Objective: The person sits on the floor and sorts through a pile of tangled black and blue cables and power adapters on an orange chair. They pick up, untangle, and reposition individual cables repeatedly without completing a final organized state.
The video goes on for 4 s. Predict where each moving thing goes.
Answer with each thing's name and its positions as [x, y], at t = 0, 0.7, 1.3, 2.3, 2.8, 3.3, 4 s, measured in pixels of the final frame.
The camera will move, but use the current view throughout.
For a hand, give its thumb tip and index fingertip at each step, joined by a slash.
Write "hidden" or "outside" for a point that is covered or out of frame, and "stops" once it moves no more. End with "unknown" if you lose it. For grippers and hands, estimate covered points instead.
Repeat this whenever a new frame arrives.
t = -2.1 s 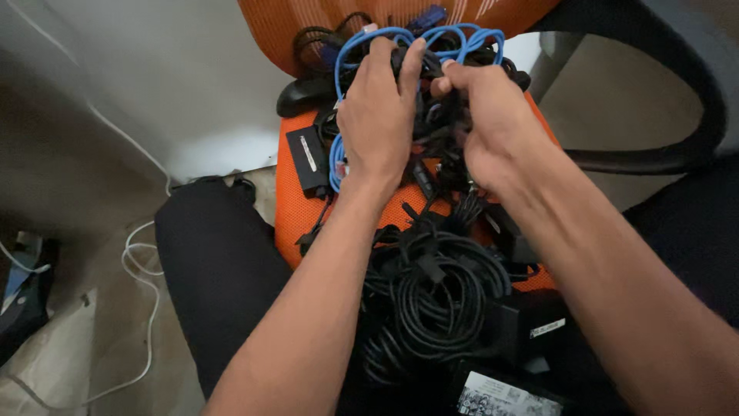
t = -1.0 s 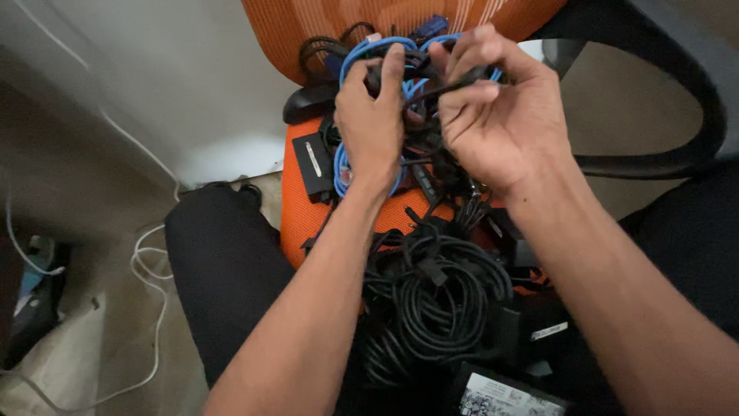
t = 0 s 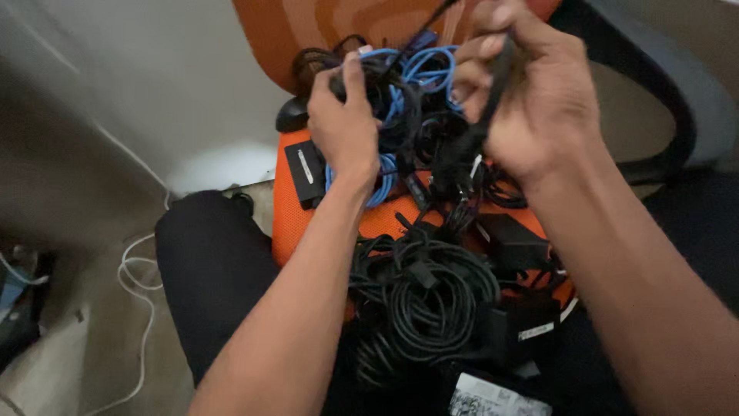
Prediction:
large coiled black power cord: [387, 106] [404, 129] [452, 101] [399, 95] [434, 107] [428, 119] [404, 133]
left hand: [354, 56]/[356, 73] [383, 91]/[381, 101] [463, 69]/[455, 51] [413, 55]/[406, 81] [460, 61]/[427, 47] [425, 73]/[408, 70] [394, 96]/[374, 91]
right hand: outside/[513, 10] [438, 96]/[434, 81] [455, 81]/[454, 92] [406, 103]/[420, 85] [450, 80]/[459, 99] [449, 77]/[452, 88] [452, 102]/[440, 106]

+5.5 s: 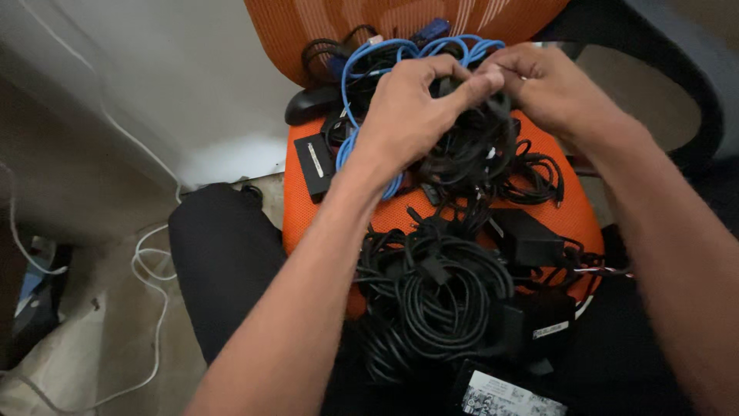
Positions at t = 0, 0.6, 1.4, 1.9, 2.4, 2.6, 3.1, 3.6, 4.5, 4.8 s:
large coiled black power cord: [473, 133] [437, 94] [417, 98] [417, 119] [427, 113] [437, 100] [433, 113] [438, 106] [451, 118] [453, 109]
left hand: [492, 86]/[473, 94] [395, 12]/[399, 25] [422, 59]/[406, 75] [426, 86]/[416, 108] [444, 66]/[424, 101] [438, 43]/[421, 93] [431, 58]/[405, 56] [435, 60]/[414, 51] [432, 81]/[411, 62] [445, 65]/[428, 58]
right hand: [492, 72]/[479, 84] [434, 88]/[419, 83] [431, 107]/[436, 97] [422, 130]/[439, 122] [429, 108]/[443, 122] [443, 87]/[440, 100] [436, 99]/[436, 108] [465, 57]/[458, 74] [469, 85]/[477, 62] [478, 59]/[475, 54]

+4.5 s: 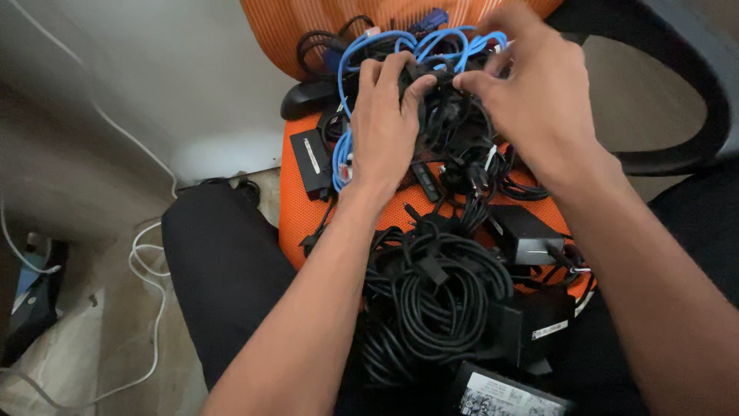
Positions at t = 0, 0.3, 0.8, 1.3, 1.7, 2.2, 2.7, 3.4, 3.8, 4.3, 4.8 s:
large coiled black power cord: [448, 113] [450, 104] [465, 119] [467, 106] [465, 114] [475, 116] [462, 108] [463, 118] [449, 117] [465, 122] [453, 129]
left hand: [428, 75]/[407, 55] [441, 58]/[424, 50] [450, 75]/[444, 67] [447, 51]/[441, 46] [457, 60]/[461, 38] [474, 69]/[446, 68] [468, 58]/[432, 54] [457, 54]/[440, 84] [434, 59]/[414, 79] [452, 54]/[451, 86] [436, 53]/[437, 81]
right hand: [466, 79]/[475, 55] [476, 51]/[473, 46] [486, 73]/[484, 68] [494, 35]/[471, 61] [482, 45]/[479, 68] [489, 45]/[485, 55] [473, 86]/[452, 36] [464, 98]/[455, 86] [446, 105]/[441, 107] [464, 103]/[463, 70] [462, 99]/[451, 49]

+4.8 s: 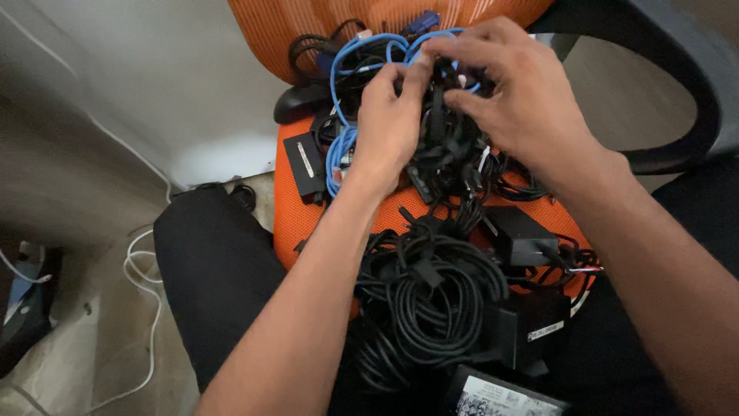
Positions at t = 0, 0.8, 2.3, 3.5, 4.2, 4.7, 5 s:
large coiled black power cord: [445, 129] [432, 151] [424, 81] [436, 131] [431, 106] [441, 126] [440, 120]
left hand: [426, 54]/[427, 82] [413, 87]/[418, 118] [401, 35]/[383, 47] [424, 94]/[412, 103] [422, 67]/[402, 70] [433, 102]/[415, 92] [418, 88]/[389, 52]
right hand: [452, 99]/[440, 50] [432, 133]/[414, 122] [414, 100]/[422, 78] [437, 110]/[432, 103] [427, 117]/[435, 114] [454, 92]/[447, 107] [460, 70]/[471, 65]

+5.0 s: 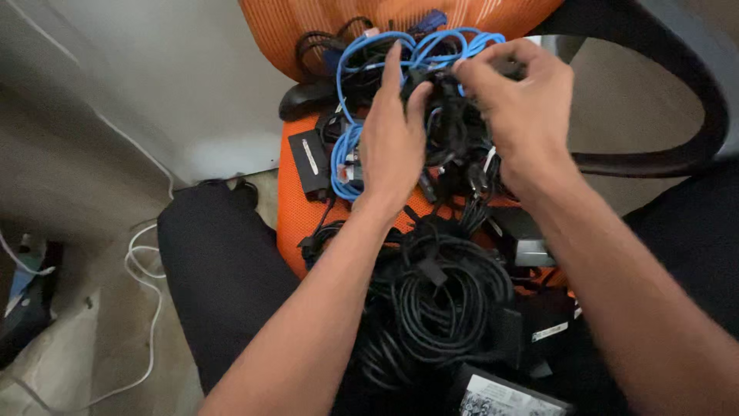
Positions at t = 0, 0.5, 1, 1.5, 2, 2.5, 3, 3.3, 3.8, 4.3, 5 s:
large coiled black power cord: [448, 118] [496, 126] [470, 128] [477, 135] [478, 134] [473, 138] [468, 207] [478, 287] [468, 294] [488, 297] [488, 297]
black power cord with white zip tie: [471, 176] [471, 176] [471, 176] [471, 176] [471, 176] [471, 176] [471, 176] [471, 176] [471, 176] [471, 176] [468, 161]
left hand: [426, 85]/[398, 49] [487, 105]/[490, 78] [461, 72]/[437, 80] [455, 82]/[448, 87] [440, 82]/[456, 123] [463, 94]/[462, 110] [415, 143]/[416, 167] [406, 221]/[396, 276] [397, 242]/[406, 235] [448, 197]/[453, 200] [458, 160]/[445, 142]
right hand: [470, 68]/[481, 63] [486, 38]/[481, 59] [530, 57]/[505, 91] [506, 61]/[490, 83] [516, 47]/[501, 37] [481, 100]/[481, 87] [462, 168]/[471, 195] [482, 248]/[504, 286] [467, 258]/[479, 242] [481, 202]/[479, 204] [474, 159]/[483, 145]

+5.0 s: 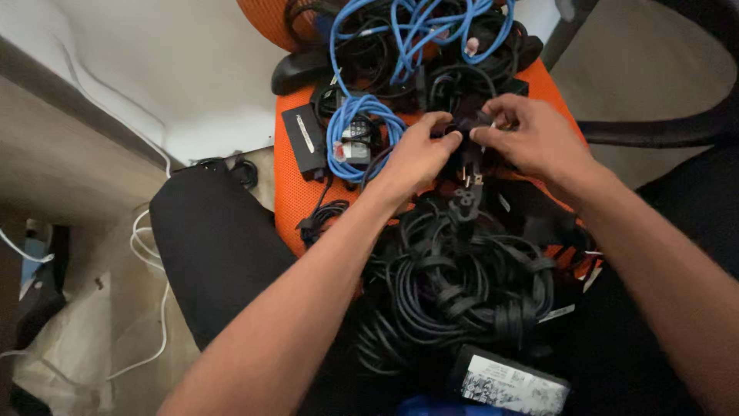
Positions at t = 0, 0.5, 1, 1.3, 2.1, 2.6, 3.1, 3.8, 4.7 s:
black power cord with white zip tie: [471, 136] [472, 63] [447, 54] [455, 63] [508, 62] [500, 83] [514, 90] [506, 99] [501, 99]
left hand: [461, 134]/[448, 115] [484, 62]/[476, 40] [458, 53]/[442, 20] [467, 66]/[458, 27] [520, 95]/[501, 38] [514, 101]/[492, 60] [506, 104]/[500, 66] [493, 93]/[478, 78] [485, 102]/[470, 73]
right hand: [478, 133]/[488, 117] [512, 31]/[498, 27] [477, 90]/[470, 40] [466, 116]/[462, 116] [535, 80]/[532, 84] [543, 76]/[531, 92] [547, 84]/[521, 85] [517, 97]/[505, 99] [499, 102]/[490, 103]

